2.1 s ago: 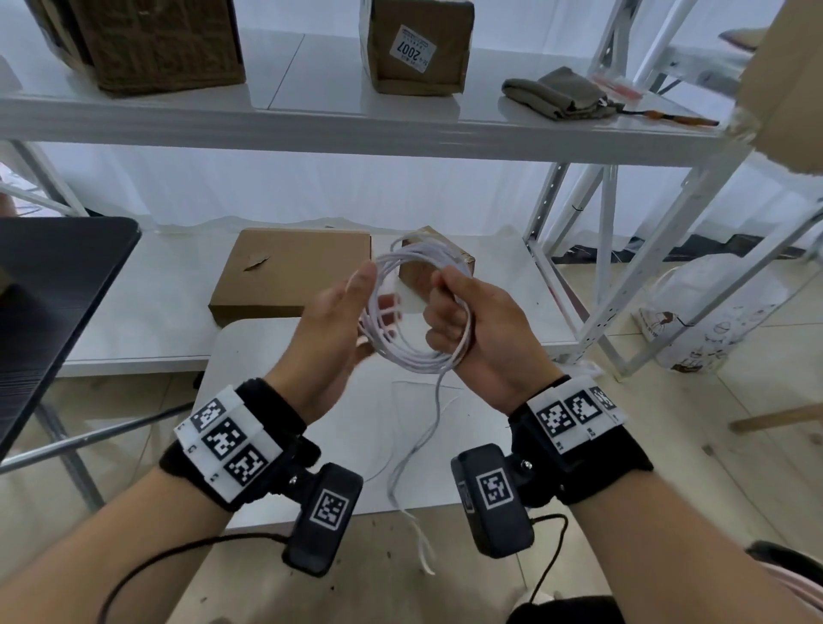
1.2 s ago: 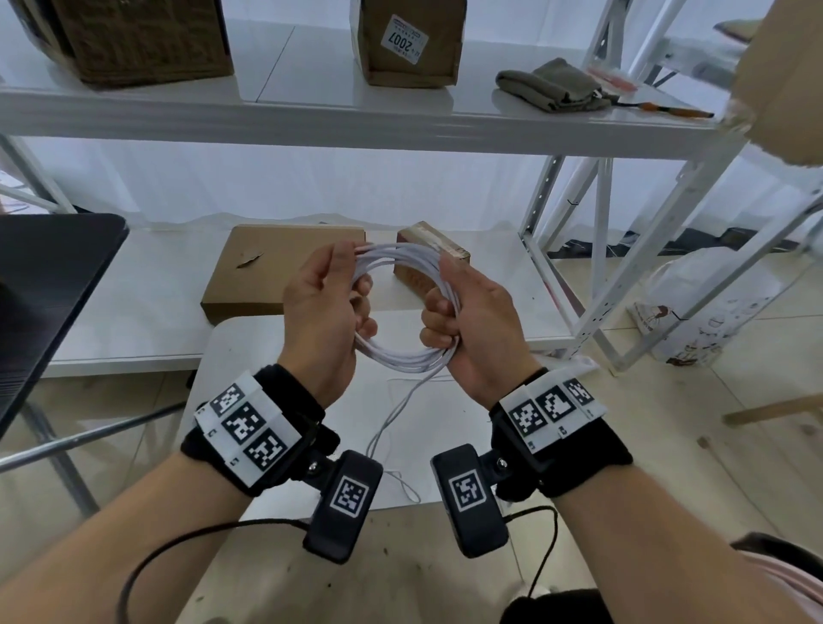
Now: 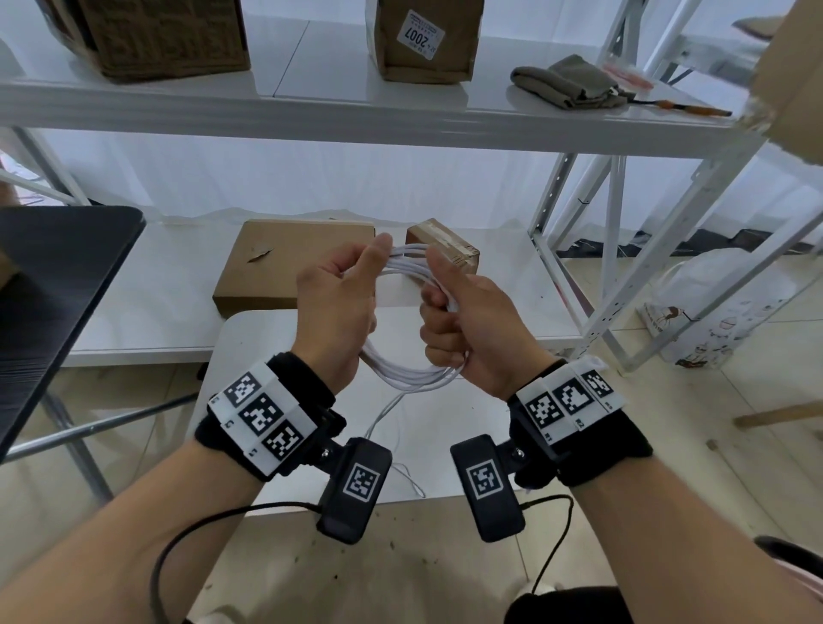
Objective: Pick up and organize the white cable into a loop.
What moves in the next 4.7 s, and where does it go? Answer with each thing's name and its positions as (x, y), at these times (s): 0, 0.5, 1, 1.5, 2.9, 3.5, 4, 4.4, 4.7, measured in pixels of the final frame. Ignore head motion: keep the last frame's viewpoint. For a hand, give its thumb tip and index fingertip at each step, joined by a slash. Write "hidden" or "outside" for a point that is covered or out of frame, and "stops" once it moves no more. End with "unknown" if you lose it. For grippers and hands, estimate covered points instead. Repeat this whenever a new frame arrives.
white coiled cable: (411, 318) (429, 283) (492, 251) (450, 296) (554, 253) (535, 241) (506, 241) (568, 235) (594, 232)
left hand: (384, 237)/(392, 271) (375, 240)/(397, 276) (454, 364)/(451, 367) (413, 299)/(428, 317) (361, 322)/(350, 331) (419, 344)/(446, 342) (454, 345)/(414, 320) (402, 320)/(394, 305) (382, 320)/(377, 321)
right hand: (431, 247)/(448, 298) (485, 232)/(482, 284) (559, 217)/(542, 265) (431, 260)/(444, 283) (549, 247)/(570, 259) (527, 237)/(544, 251) (499, 233)/(516, 249) (563, 232)/(582, 244) (589, 226)/(603, 230)

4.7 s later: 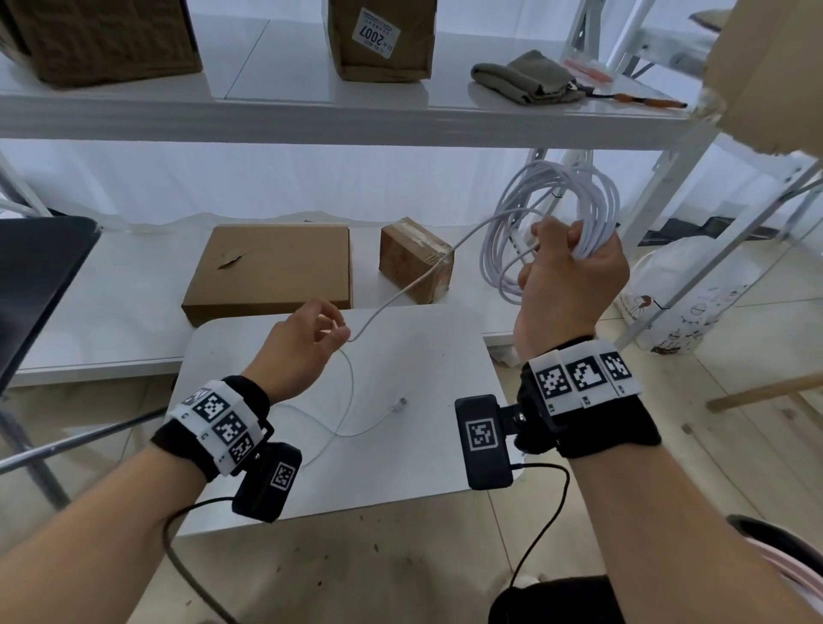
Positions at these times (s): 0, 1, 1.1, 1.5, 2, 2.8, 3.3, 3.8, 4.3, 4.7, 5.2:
white coiled cable: (547, 228) (413, 283) (411, 282) (404, 282) (378, 300) (377, 319) (373, 330) (377, 339) (371, 336) (367, 337) (363, 336)
left hand: (346, 324)/(342, 324) (414, 321)/(402, 309) (390, 312)/(394, 295) (346, 295)/(355, 283) (337, 314)/(362, 263) (356, 275)/(380, 258) (329, 251)/(376, 271) (355, 272)/(366, 305) (352, 260)/(356, 302) (352, 262)/(356, 300) (341, 253)/(362, 281)
right hand: (540, 221)/(550, 226) (422, 245)/(407, 274) (453, 235)/(426, 276) (455, 236)/(442, 283) (432, 244)/(427, 293) (423, 258)/(391, 290) (402, 269)/(402, 290) (400, 270)/(409, 268) (365, 296)/(382, 280) (376, 311)/(380, 293) (378, 306)/(384, 322)

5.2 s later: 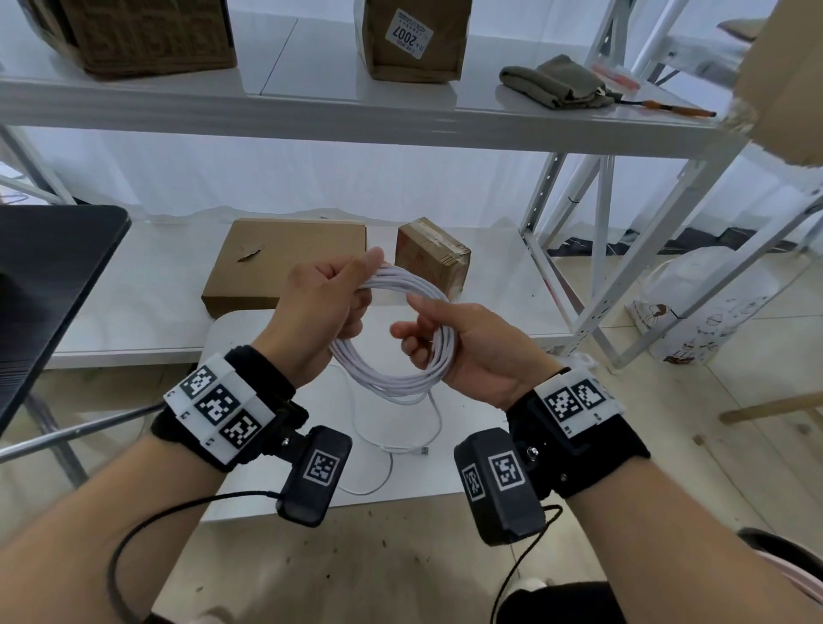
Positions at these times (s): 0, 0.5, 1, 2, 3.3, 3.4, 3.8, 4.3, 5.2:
white coiled cable: (393, 332) (411, 296) (412, 294) (439, 289) (463, 286) (455, 288) (448, 295) (408, 318) (396, 349)
left hand: (375, 250)/(392, 279) (343, 251)/(391, 280) (353, 259)/(373, 290) (384, 283)/(417, 307) (390, 320)/(386, 305) (378, 305)/(372, 301) (371, 298)/(368, 283) (371, 285)/(399, 292) (389, 298)/(403, 303)
right hand: (410, 303)/(416, 319) (472, 246)/(467, 297) (470, 252)/(438, 282) (492, 249)/(490, 301) (525, 249)/(511, 299) (516, 250)/(504, 300) (508, 262)/(498, 311) (459, 267)/(461, 321) (396, 333)/(396, 311)

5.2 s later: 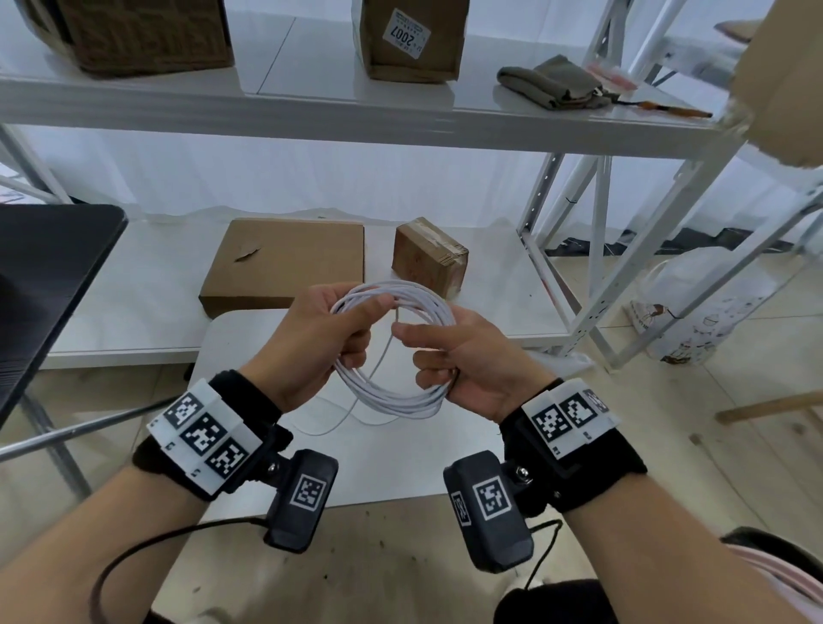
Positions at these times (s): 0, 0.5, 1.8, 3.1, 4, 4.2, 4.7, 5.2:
white coiled cable: (393, 349) (391, 362) (400, 325) (420, 306) (420, 321) (398, 349) (395, 363) (396, 361)
left hand: (386, 297)/(401, 302) (393, 310)/(404, 317) (348, 265)/(387, 295) (353, 291)/(362, 313) (349, 266)/(350, 279) (353, 257)/(387, 273) (360, 286)/(394, 310) (365, 289)/(397, 305)
right hand: (394, 332)/(393, 310) (393, 341)/(393, 325) (440, 260)/(451, 307) (482, 256)/(474, 303) (474, 262)/(471, 309) (429, 273)/(441, 322) (402, 285)/(423, 270) (393, 328)/(396, 324)

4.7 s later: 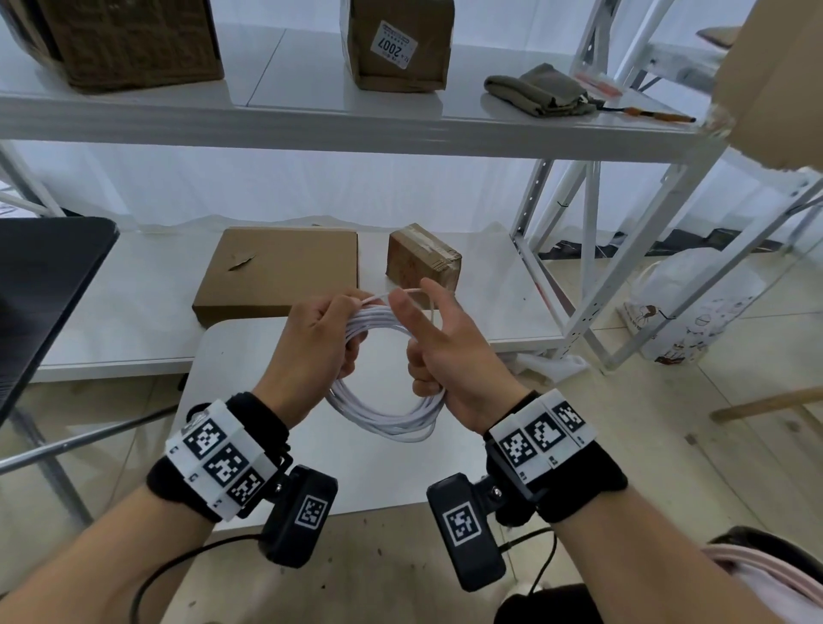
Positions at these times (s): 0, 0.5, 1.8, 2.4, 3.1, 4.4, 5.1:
white coiled cable: (386, 371) (387, 369) (397, 336) (423, 310) (456, 298) (419, 320) (394, 351)
left hand: (350, 295)/(383, 318) (354, 297)/(387, 313) (341, 279)/(386, 305) (361, 297)/(419, 348) (448, 363)/(432, 357) (340, 300)/(378, 299) (357, 275)/(381, 309)
right hand: (391, 294)/(413, 278) (383, 336)/(387, 331) (437, 272)/(411, 299) (472, 262)/(469, 301) (514, 263)/(502, 300) (471, 265)/(466, 310) (418, 282)/(413, 327)

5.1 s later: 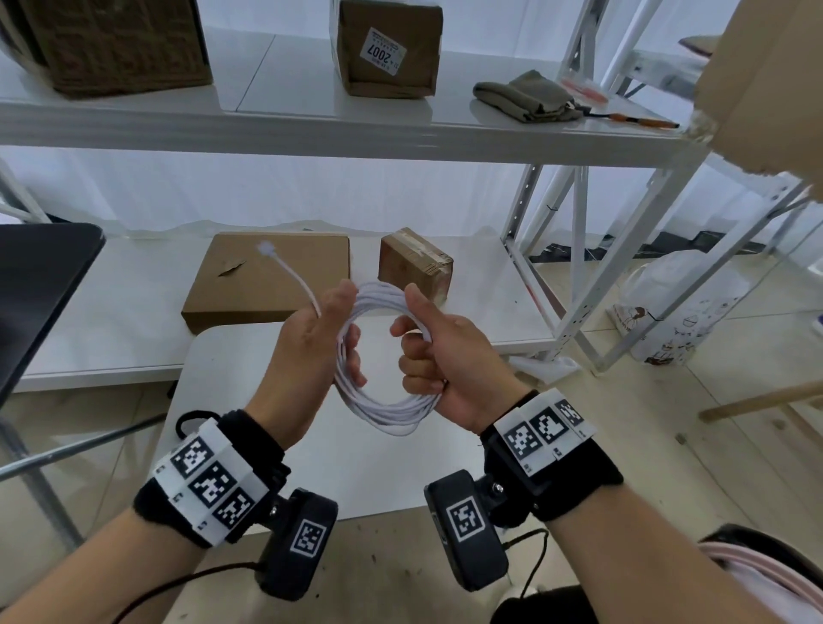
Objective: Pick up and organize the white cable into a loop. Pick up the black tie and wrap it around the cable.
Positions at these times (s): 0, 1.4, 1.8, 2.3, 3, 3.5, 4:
white coiled cable: (386, 356) (382, 399) (376, 405) (394, 343) (347, 385) (329, 390) (332, 379)
left hand: (347, 280)/(372, 314) (381, 360)/(383, 327) (384, 347)/(380, 341) (338, 318)/(381, 329) (289, 360)/(313, 399) (271, 401)/(273, 419) (257, 432)/(242, 447)
right hand: (409, 287)/(404, 331) (394, 324)/(391, 362) (392, 326)/(380, 366) (450, 304)/(433, 317) (381, 332)/(353, 351) (361, 334)/(335, 357) (364, 329)/(338, 346)

